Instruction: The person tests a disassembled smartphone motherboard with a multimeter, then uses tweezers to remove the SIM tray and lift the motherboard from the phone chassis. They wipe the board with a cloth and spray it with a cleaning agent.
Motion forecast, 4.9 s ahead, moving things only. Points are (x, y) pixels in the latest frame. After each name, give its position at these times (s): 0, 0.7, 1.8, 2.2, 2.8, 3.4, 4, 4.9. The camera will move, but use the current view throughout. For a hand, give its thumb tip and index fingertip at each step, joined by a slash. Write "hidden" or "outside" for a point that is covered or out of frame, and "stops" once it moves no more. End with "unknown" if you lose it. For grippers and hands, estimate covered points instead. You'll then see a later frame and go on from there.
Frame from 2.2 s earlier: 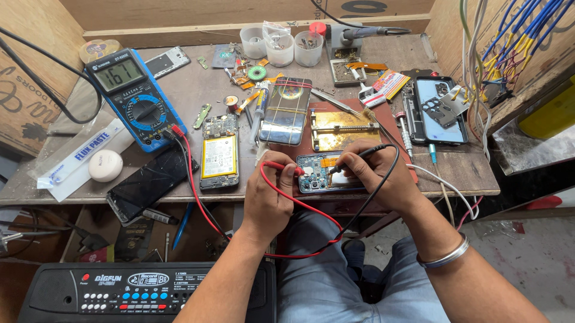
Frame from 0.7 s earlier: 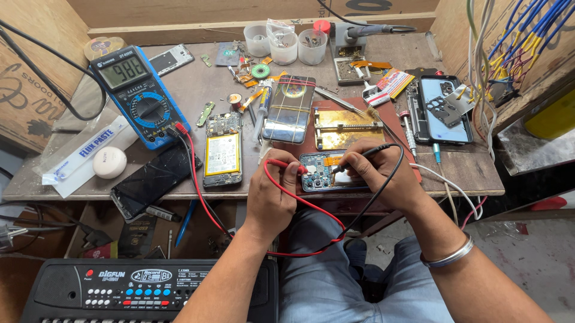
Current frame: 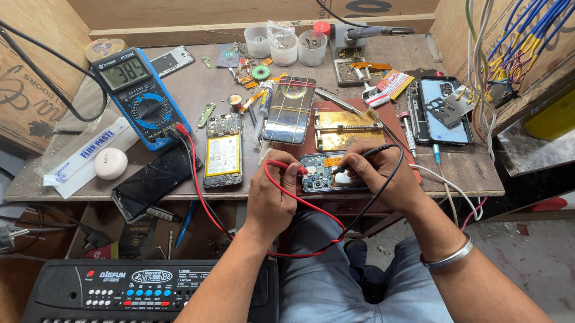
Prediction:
red multimeter probe: (291, 167) (291, 167) (291, 167) (292, 166) (300, 154) (313, 169) (356, 188) (377, 161)
black multimeter probe: (355, 160) (354, 160) (356, 159) (357, 158) (386, 151) (319, 195) (308, 184) (288, 167)
left hand: (295, 162)/(297, 167) (294, 162)/(295, 167) (294, 162)/(296, 167) (297, 161)/(298, 167) (303, 160)/(303, 152) (316, 184)/(323, 168) (349, 223)/(339, 160) (303, 163)/(306, 156)
right hand: (348, 158)/(344, 168) (348, 158)/(344, 168) (349, 157)/(346, 167) (349, 156)/(346, 166) (369, 150)/(365, 145) (306, 196)/(324, 173) (360, 181)/(366, 159) (398, 169)/(375, 147)

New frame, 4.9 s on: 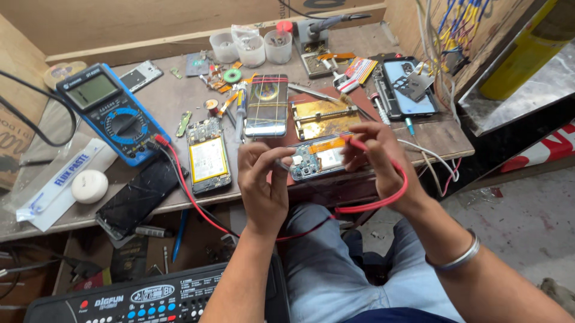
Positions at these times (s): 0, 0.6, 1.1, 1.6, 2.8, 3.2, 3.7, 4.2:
red multimeter probe: (358, 144) (341, 138) (339, 150) (333, 156) stops
left hand: (288, 156)/(290, 149) (274, 154)/(281, 158) (275, 160)/(277, 164) stops
right hand: (378, 146)/(353, 132) (333, 142)/(329, 138) (331, 154)/(331, 151) (329, 162)/(326, 158) stops

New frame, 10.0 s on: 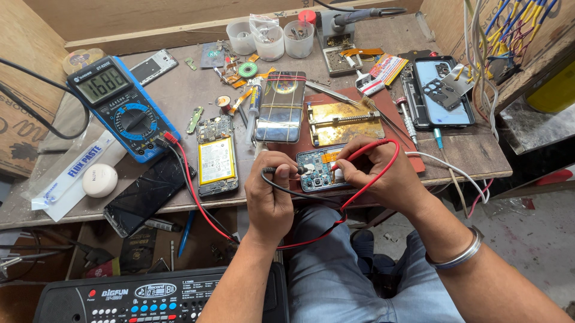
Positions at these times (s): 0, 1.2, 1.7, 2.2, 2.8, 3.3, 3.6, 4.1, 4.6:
red multimeter probe: (349, 159) (354, 149) (319, 216) (176, 241) (220, 243) stops
black multimeter probe: (284, 170) (292, 181) (300, 232) (164, 251) (187, 249) (207, 247) stops
opened phone with blue motherboard: (334, 169) (334, 169) (334, 169) (334, 162) (331, 160) (340, 160) (349, 164) (350, 189) (347, 188)
left hand: (287, 163)/(293, 168) (299, 173)/(303, 163) (292, 214)/(302, 189) (170, 241)/(174, 232) (170, 265)/(180, 228) (326, 210)/(328, 196) (348, 186)/(356, 173) (341, 203)/(350, 182) (340, 204)/(348, 183)
right hand: (338, 167)/(342, 164) (339, 151)/(345, 141) (304, 222)/(312, 208) (341, 183)/(344, 144) (344, 183)/(337, 139) (354, 185)/(351, 135) (351, 199)/(375, 157) (374, 180)/(378, 169) (363, 179)/(365, 170)

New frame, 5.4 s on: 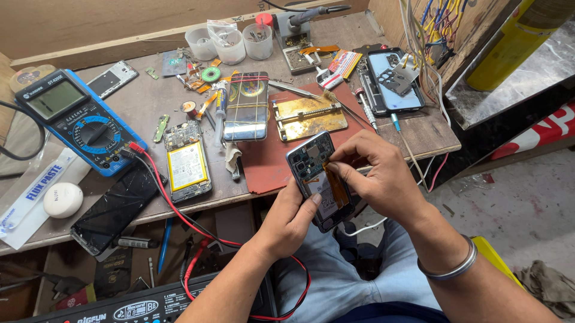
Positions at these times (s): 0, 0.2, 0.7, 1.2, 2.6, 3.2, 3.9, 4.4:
opened phone with blue motherboard: (322, 181) (321, 181) (323, 182) (320, 179) (310, 173) stops
metal tweezers: (295, 89) (295, 89) (295, 89) (295, 89) (295, 88) (368, 93) (385, 134) (383, 133)
left hand: (316, 198)/(321, 176) (316, 197)/(320, 176) (318, 198)/(322, 173) (311, 191)/(317, 168) (326, 193)/(313, 161) (328, 193)/(314, 164) (332, 195)/(318, 168) (332, 198)/(318, 168)
right hand: (335, 167)/(336, 160) (335, 167)/(334, 160) (339, 169)/(338, 161) (335, 177)/(344, 169) (308, 96)/(306, 86) (393, 120)/(382, 100) (346, 139)/(338, 137) (343, 140)/(337, 140)

